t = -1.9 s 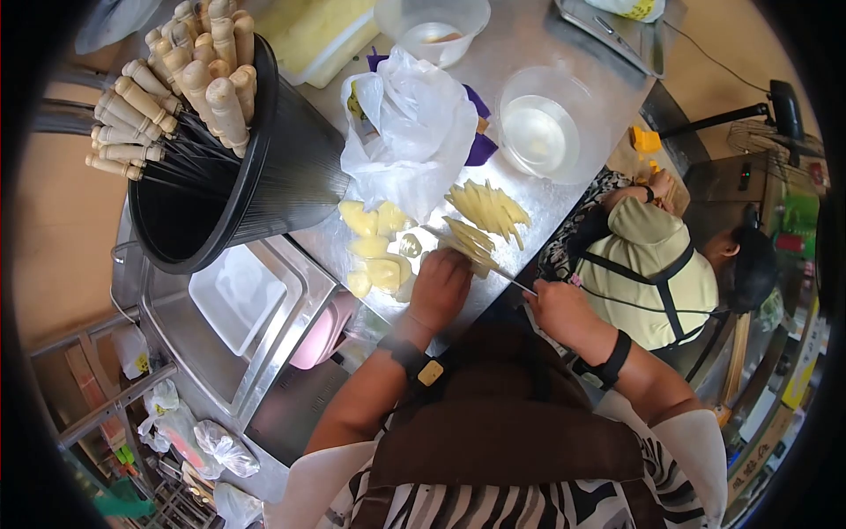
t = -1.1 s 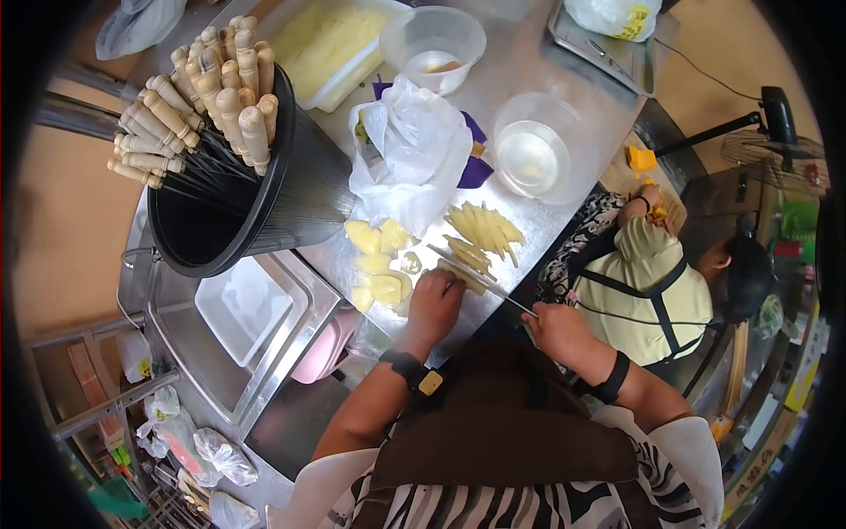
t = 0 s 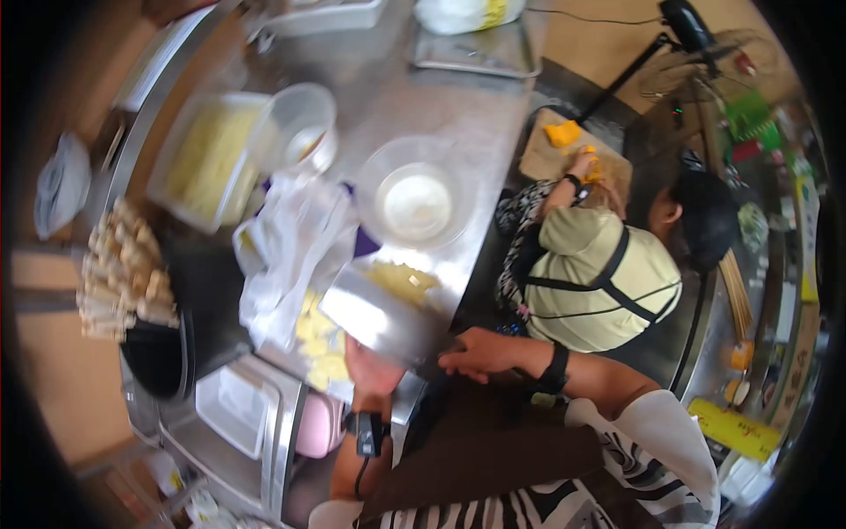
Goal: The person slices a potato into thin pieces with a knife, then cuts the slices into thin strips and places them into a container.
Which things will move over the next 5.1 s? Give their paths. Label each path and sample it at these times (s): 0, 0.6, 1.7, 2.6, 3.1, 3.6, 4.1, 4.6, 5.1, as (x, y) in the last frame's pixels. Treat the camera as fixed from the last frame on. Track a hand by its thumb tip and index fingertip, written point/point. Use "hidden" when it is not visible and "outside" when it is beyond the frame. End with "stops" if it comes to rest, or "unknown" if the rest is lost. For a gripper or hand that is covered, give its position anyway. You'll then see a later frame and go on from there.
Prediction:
steel cleaver: (386, 317) (457, 312) (443, 331) (244, 437) (363, 401) (431, 337) (389, 374) (400, 340) (366, 370)
pile of potato strips: (403, 280) (403, 280) (396, 288) (225, 406) stops
stack of potato slices: (328, 368) (328, 368) (328, 368) (328, 368) (328, 368) (325, 343) (299, 345) (356, 361) (357, 352)
left hand: (347, 322)/(385, 300) (356, 319)/(359, 307) (406, 319)/(369, 303) (216, 413)/(203, 408) (306, 420)/(297, 408) (334, 364)/(324, 350) (287, 354)/(288, 353) (345, 369)/(330, 358) (358, 380)/(358, 369)
right hand: (439, 360)/(454, 371) (502, 354)/(505, 363) (460, 376)/(469, 380) (274, 466)/(291, 473) (393, 460)/(401, 453) (468, 390)/(471, 384) (442, 391)/(452, 382) (429, 364)/(439, 361) (422, 394)/(432, 391)

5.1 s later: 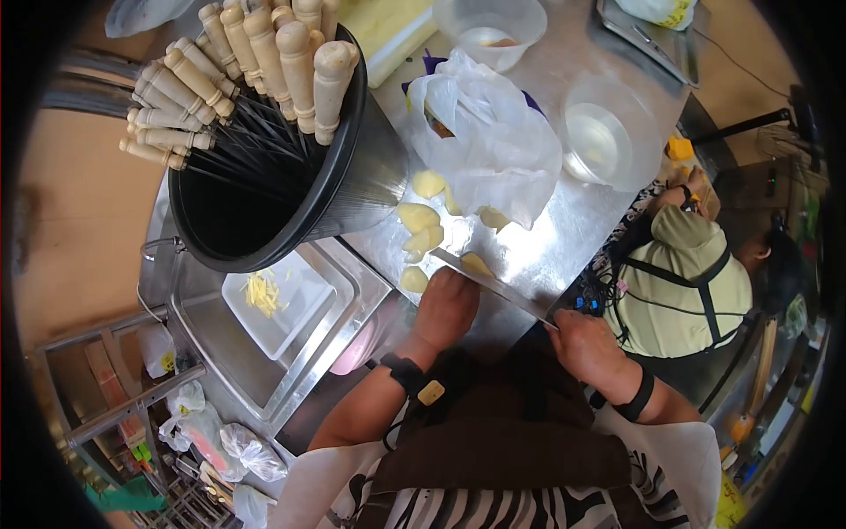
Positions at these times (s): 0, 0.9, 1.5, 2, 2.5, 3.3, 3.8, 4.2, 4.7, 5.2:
steel cleaver: (493, 286) (499, 286) (495, 282) (492, 287) (488, 286) (490, 305) (317, 331) (444, 300) (526, 298) (534, 291)
stack of potato slices: (475, 266) (475, 271) (473, 270) (473, 272) (475, 267) (456, 268) (247, 292) hidden hidden hidden
stack of potato slices: (423, 241) (423, 241) (423, 241) (423, 241) (423, 241) (423, 241) (423, 241) (423, 241) (426, 255) (446, 247)
left hand: (472, 297)/(478, 284) (471, 298)/(475, 286) (466, 298)/(469, 287) (463, 296)/(465, 288) (462, 294)/(462, 289) (476, 296)/(465, 262) (250, 306)/(242, 296) (384, 295)/(381, 264) (428, 283)/(430, 255) (436, 272)/(433, 241)
right hand: (550, 330)/(562, 329) (543, 321)/(552, 320) (537, 317)/(550, 318) (533, 322)/(546, 324) (532, 325)/(541, 325) (497, 361)/(504, 373) (366, 370)/(378, 369) (478, 374)/(486, 367) (542, 366)/(543, 358) (558, 354)/(564, 361)

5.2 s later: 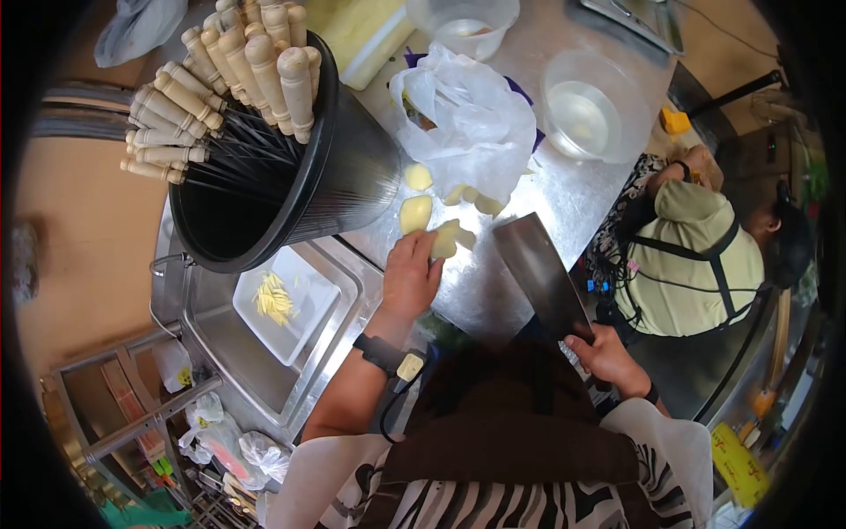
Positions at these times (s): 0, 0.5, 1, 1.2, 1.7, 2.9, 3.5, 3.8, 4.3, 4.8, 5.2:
steel cleaver: (541, 275) (505, 247) (498, 258) (500, 270) (493, 259) (482, 271) (465, 259) (534, 250) (569, 231) (552, 248) (537, 254)
stack of potato slices: (448, 238) (453, 240) (448, 249) (454, 250) (458, 255) (462, 265) (462, 246) (458, 250) stops
small potato slices: (486, 204) (486, 204) (486, 204) (486, 204) (486, 204) (486, 204) (486, 204) (486, 204) (500, 220) (515, 238) (513, 244)
left hand: (440, 264)/(434, 232) (458, 262)/(455, 240) (452, 261)/(448, 251) (458, 265)/(455, 253) (459, 266)/(456, 255) (455, 282)/(452, 275) (455, 275)/(455, 269) (461, 274)/(456, 257) (509, 220)/(506, 201) (512, 258)/(517, 246) (512, 259)/(514, 253)
right hand: (569, 338)/(576, 345) (547, 298)/(559, 302) (547, 310)/(561, 314) (540, 309)/(555, 309) (539, 305)/(553, 306) (526, 318)/(540, 323) (512, 301)/(525, 302) (552, 316)/(555, 329) (579, 296)/(584, 313) (583, 304)/(592, 312) (571, 298)/(581, 300)

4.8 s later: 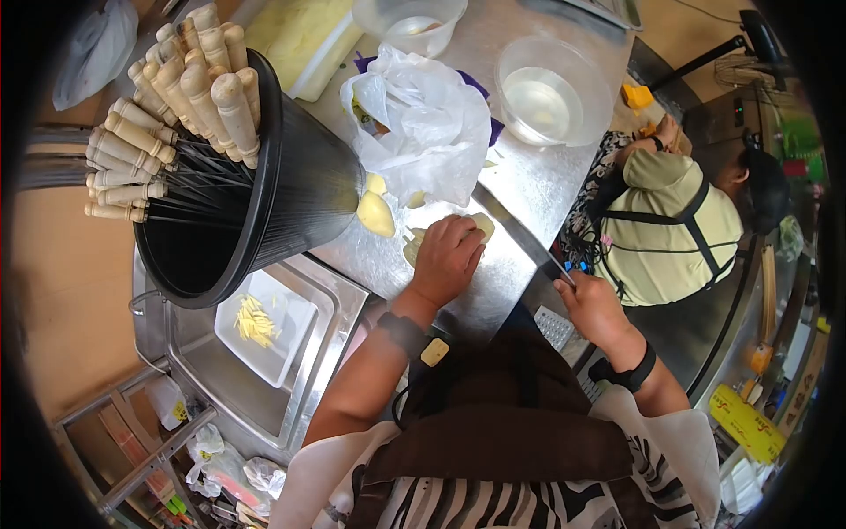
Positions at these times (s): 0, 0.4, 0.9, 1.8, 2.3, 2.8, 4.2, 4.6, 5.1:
steel cleaver: (518, 233) (504, 241) (495, 235) (538, 211) (539, 221) (453, 275) (498, 274) (446, 263) (424, 255)
stack of potato slices: (415, 246) (415, 246) (415, 246) (429, 246) (438, 242) (412, 254) hidden hidden hidden
small potato slices: (478, 227) (478, 233) (480, 226) (474, 229) (474, 229) (428, 262) hidden hidden hidden
oval potato piece: (375, 214) (375, 214) (375, 214) (375, 214) (375, 214) (375, 214) (425, 247) (447, 272) (441, 263)
left hand: (478, 248)/(481, 235) (479, 249)/(480, 243) (479, 247)/(479, 240) (438, 264)/(417, 240) (453, 249)/(423, 218) (445, 263)/(412, 234) (409, 262)/(408, 242) (439, 287)/(448, 269) (437, 286)/(446, 266)
right hand: (558, 284)/(569, 291) (545, 279)/(556, 281) (541, 280)/(552, 283) (571, 253)/(582, 258) (556, 283)/(560, 297) (467, 336)/(477, 346) (530, 339)/(534, 336) (518, 301)/(523, 294) (498, 285)/(499, 278)

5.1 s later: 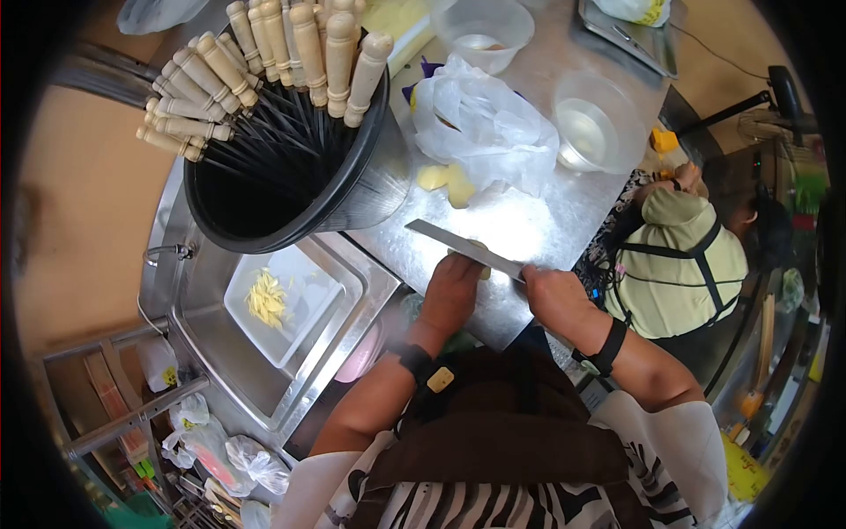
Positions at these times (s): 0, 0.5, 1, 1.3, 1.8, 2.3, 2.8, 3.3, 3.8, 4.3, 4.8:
steel cleaver: (465, 249) (466, 240) (462, 238) (460, 249) (453, 245) (453, 246) (445, 233) (444, 238) (453, 255) (464, 267) (467, 261)
oval potato piece: (477, 259) (474, 252) (477, 248) (476, 251) (478, 250) (476, 247) (467, 235) (471, 240) (476, 249) (479, 260) (480, 256)
left hand: (472, 280)/(483, 261) (473, 277)/(482, 260) (475, 276)/(479, 258) (474, 277)/(478, 261) (472, 279)/(475, 262) (473, 275)/(472, 263) (462, 258)/(459, 250) (465, 270)/(461, 261) (469, 280)/(466, 272) (471, 290)/(469, 283) (474, 287)/(470, 280)
right hand: (529, 285)/(531, 280) (533, 280)/(531, 276) (523, 273)/(528, 267) (530, 288)/(528, 278) (521, 281)/(525, 277) (521, 282)/(523, 274) (511, 263)/(513, 252) (511, 268)/(513, 263) (517, 291)/(525, 285) (524, 311)/(536, 306) (528, 308)/(540, 306)

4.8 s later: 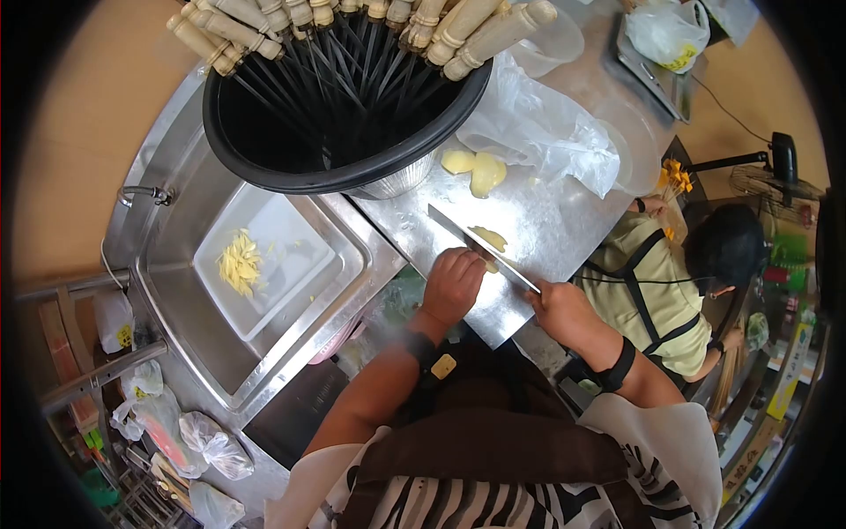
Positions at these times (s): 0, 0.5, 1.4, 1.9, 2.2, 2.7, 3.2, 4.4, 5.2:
steel cleaver: (481, 247) (486, 239) (569, 267) (461, 271) (346, 291) (449, 285) (579, 273) (536, 234) (523, 214)
oval potato piece: (488, 245) (491, 245) (496, 247) (445, 241) (291, 261) hidden hidden hidden hidden
rounded potato piece: (486, 173) (486, 173) (486, 173) (486, 173) (486, 173) (486, 173) hidden (536, 219) (526, 211)
left hand: (482, 270)/(482, 264) (482, 267)/(484, 261) (462, 229)/(467, 213) (479, 274)/(465, 236) (310, 278)/(293, 263) (393, 247)/(403, 228) (531, 188)/(522, 165) (524, 243)/(532, 228) (516, 237)/(520, 221)
right hand: (529, 296)/(536, 295) (525, 292)/(532, 292) (565, 315)/(569, 335) (473, 334)/(480, 342) (377, 352)/(393, 359) (487, 352)/(486, 339) (585, 329)/(585, 344) (588, 285)/(587, 279) (571, 257)/(573, 256)

